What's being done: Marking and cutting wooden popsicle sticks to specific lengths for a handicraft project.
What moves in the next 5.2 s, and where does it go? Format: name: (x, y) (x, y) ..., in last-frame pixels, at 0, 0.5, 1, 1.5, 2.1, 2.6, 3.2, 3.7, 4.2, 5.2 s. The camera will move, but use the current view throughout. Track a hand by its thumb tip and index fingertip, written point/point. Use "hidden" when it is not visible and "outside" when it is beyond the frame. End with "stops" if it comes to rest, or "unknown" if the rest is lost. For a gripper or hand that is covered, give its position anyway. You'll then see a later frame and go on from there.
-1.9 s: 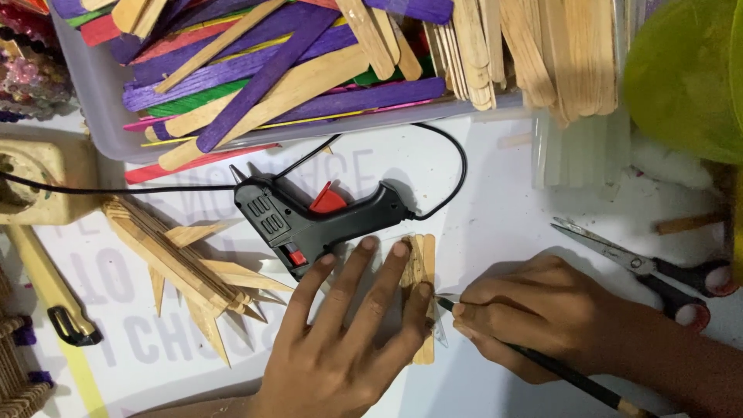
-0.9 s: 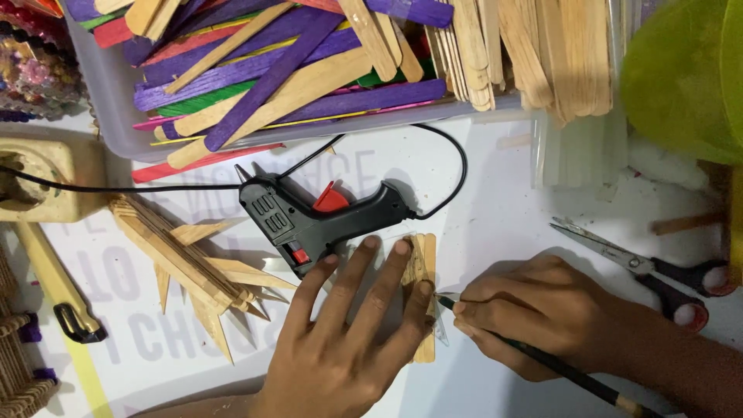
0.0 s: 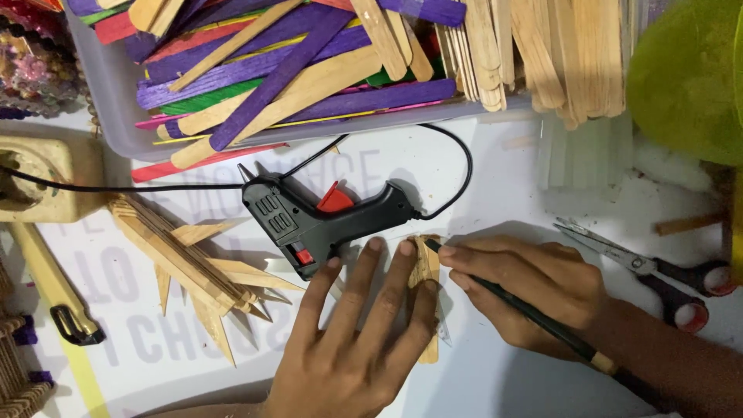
dark green pencil: (540, 318) (541, 320) (547, 324) (546, 320) (552, 348) (581, 332) (484, 353) (479, 353) (503, 357) (507, 393)
panel of joined popsicle sticks: (427, 298) (427, 300) (427, 300) (428, 299) (427, 297) (426, 299) (399, 322) (417, 307) (407, 292) (412, 291)
clear plastic ruler: (442, 325) (442, 327) (442, 327) (444, 327) (442, 325) (391, 285) (378, 287) hidden hidden hidden
left hand: (433, 302)/(426, 286) (433, 301)/(426, 286) (431, 302)/(425, 285) (437, 301)/(426, 287) (432, 304)/(427, 288) (438, 322)/(404, 308) (430, 351)/(400, 303) (453, 351)/(421, 272) (432, 332)/(406, 275) (425, 329)/(402, 272)
right hand: (458, 266)/(446, 254) (458, 267)/(445, 258) (465, 273)/(450, 263) (459, 267)/(444, 254) (473, 307)/(457, 296) (514, 303)/(482, 281) (416, 388)/(441, 322) (404, 385)/(448, 323) (437, 343)/(464, 327) (473, 365)/(469, 353)

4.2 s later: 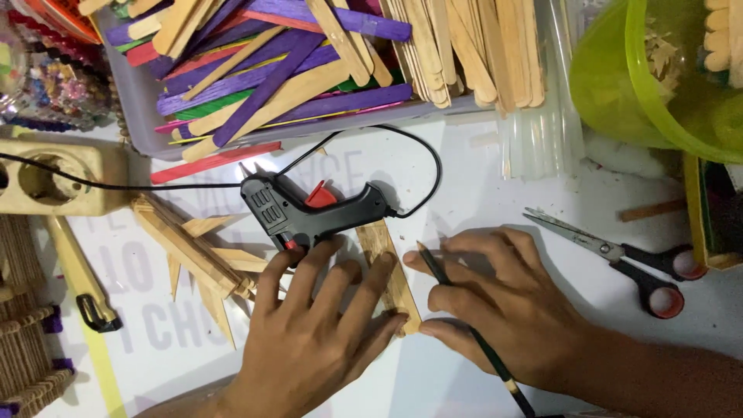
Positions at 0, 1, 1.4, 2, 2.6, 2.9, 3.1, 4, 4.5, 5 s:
dark green pencil: (476, 333) (475, 361) (470, 372) (478, 369) (465, 367) (473, 374) (497, 379) (568, 329) (552, 322) (530, 310)
panel of joined popsicle sticks: (390, 279) (393, 275) (393, 271) (394, 269) (408, 278) (418, 280) (443, 286) stops
clear plastic ruler: hidden hidden (379, 292) (369, 288) (367, 280) (359, 268) (359, 267) (361, 267) (368, 273) (385, 304)
black hot glue gun: (301, 214) (301, 211) (296, 210) (289, 206) (280, 208) stops
left hand: (408, 308)/(384, 258) (402, 306)/(380, 255) (400, 307)/(371, 249) (390, 295)/(368, 241) (355, 288)/(368, 255) (361, 292)/(373, 270) (369, 313)/(385, 299) (354, 291)/(383, 298) (359, 299)/(394, 298) (388, 344)/(381, 346)
right hand: (418, 324)/(439, 306) (444, 336)/(443, 328) (439, 354)/(432, 343) (459, 354)/(447, 352) (440, 349)/(435, 348) (434, 358)/(443, 358) (466, 363)/(461, 359) (511, 318)/(531, 311) (495, 309)/(516, 303) (481, 302)/(500, 291)

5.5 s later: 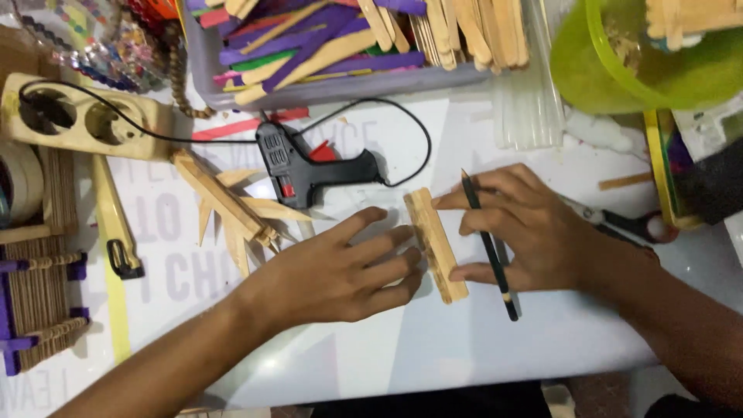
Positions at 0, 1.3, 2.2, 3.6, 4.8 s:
dark green pencil: (489, 245) (487, 243) (487, 248) (488, 243) (535, 233)
panel of joined popsicle sticks: (435, 245) (436, 236) (438, 234) (436, 222) (435, 220)
clear plastic ruler: (395, 250) (396, 224) (407, 232) stops
left hand: (406, 270)/(415, 275) (413, 263)/(412, 266) (431, 256)/(417, 212) (428, 257)/(416, 206) (429, 255)/(416, 202)
right hand: (450, 278)/(468, 235) (450, 272)/(469, 231) (449, 268)/(469, 236) (448, 259)/(476, 238) (491, 239)/(463, 214)

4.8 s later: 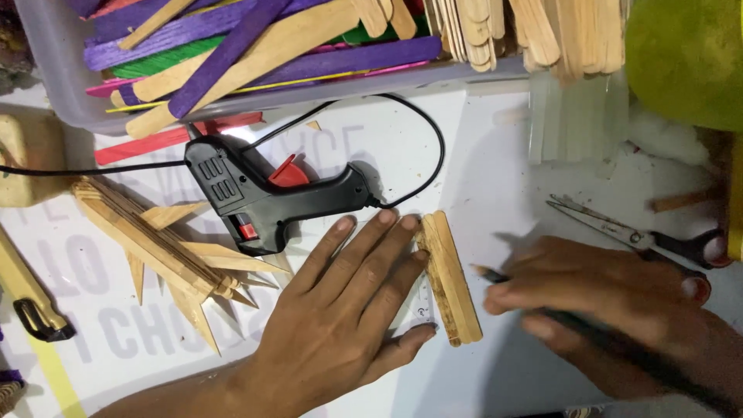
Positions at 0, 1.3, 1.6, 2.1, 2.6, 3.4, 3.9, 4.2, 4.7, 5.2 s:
dark green pencil: (598, 339) (559, 324) (558, 323) (557, 322) (568, 300) (548, 286) stops
right hand: (531, 331)/(491, 287) (461, 301)/(457, 296) (459, 297)/(455, 295) (459, 297)/(456, 295) (470, 273)/(463, 257) (454, 243)/(444, 227) (456, 244)/(447, 232) stops

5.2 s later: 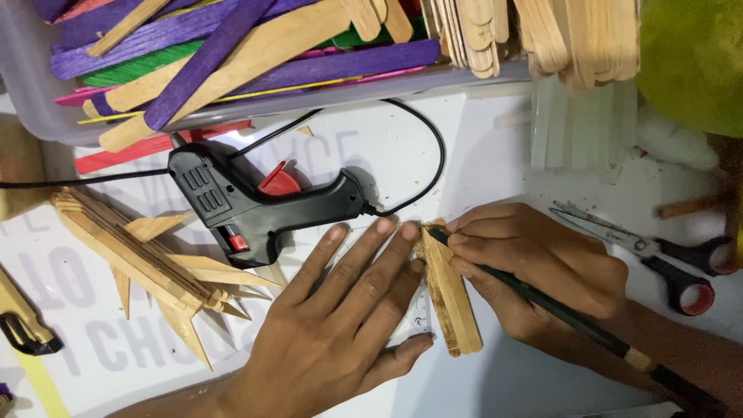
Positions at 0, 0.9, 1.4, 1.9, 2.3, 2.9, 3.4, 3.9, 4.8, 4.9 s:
dark green pencil: (557, 308) (560, 318) (561, 360) (562, 363) (562, 357) (558, 340) (586, 375) (517, 301) (539, 329) (556, 335)
panel of joined popsicle sticks: (449, 287) (447, 287) (447, 286) (448, 286) (446, 287) (448, 287) (449, 289) (450, 291) (460, 360) (457, 368)
clear plastic ruler: (412, 305) (409, 308) (409, 304) (410, 304) (409, 308) (411, 307) (416, 312) (414, 295) (384, 341) (384, 341)
left hand: (440, 342)/(420, 255) (440, 340)/(421, 255) (439, 343)/(420, 257) (440, 343)/(421, 257) (441, 343)/(420, 260) (441, 341)/(420, 258) (442, 341)/(420, 262) (438, 335)/(405, 292) outside/(435, 375) outside/(424, 391)
right hand: (456, 261)/(451, 242) (457, 266)/(452, 259) (465, 311)/(454, 307) (464, 315)/(457, 314) (462, 311)/(454, 306) (462, 289)/(453, 280) (484, 335)/(473, 318) (451, 322)/(450, 255) (448, 332)/(477, 289) (466, 322)/(492, 298)

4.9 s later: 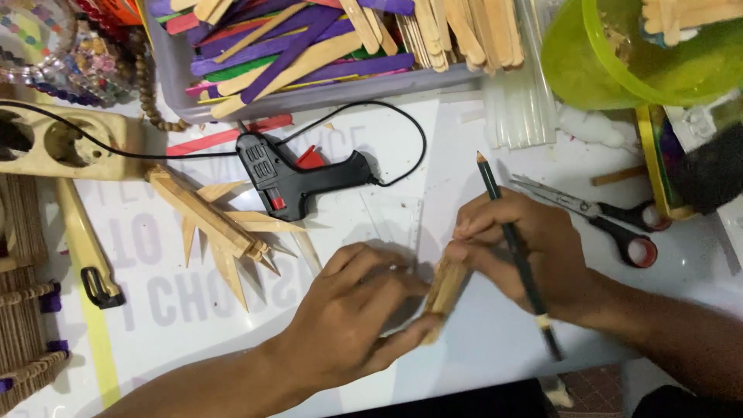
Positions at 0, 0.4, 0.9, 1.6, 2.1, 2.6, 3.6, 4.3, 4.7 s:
dark green pencil: (518, 255) (566, 259) (567, 234) (520, 236) (482, 238) stops
panel of joined popsicle sticks: (446, 290) (435, 276) (426, 276) (406, 258) (416, 253) (402, 249) (420, 229) (420, 221) (430, 231)
black and red scissors: (590, 209) (590, 209) (590, 209) (590, 209) (590, 209) (592, 210) (541, 276) (467, 264) (466, 273)
left hand: (440, 317)/(418, 289) (415, 310)/(410, 274) (411, 325)/(408, 270) (414, 300)/(402, 279) (424, 282)/(411, 276) (409, 282)/(400, 269) (430, 266)/(426, 242) (428, 251)/(418, 239) (431, 261)/(425, 246)
right hand: (451, 256)/(467, 230) (518, 248)/(496, 224) (527, 225)/(518, 222) (494, 195)/(468, 207) (570, 244)/(504, 229) (650, 245)/(597, 223) (568, 330)/(557, 274) (495, 360)/(446, 269) (494, 367)/(440, 268)

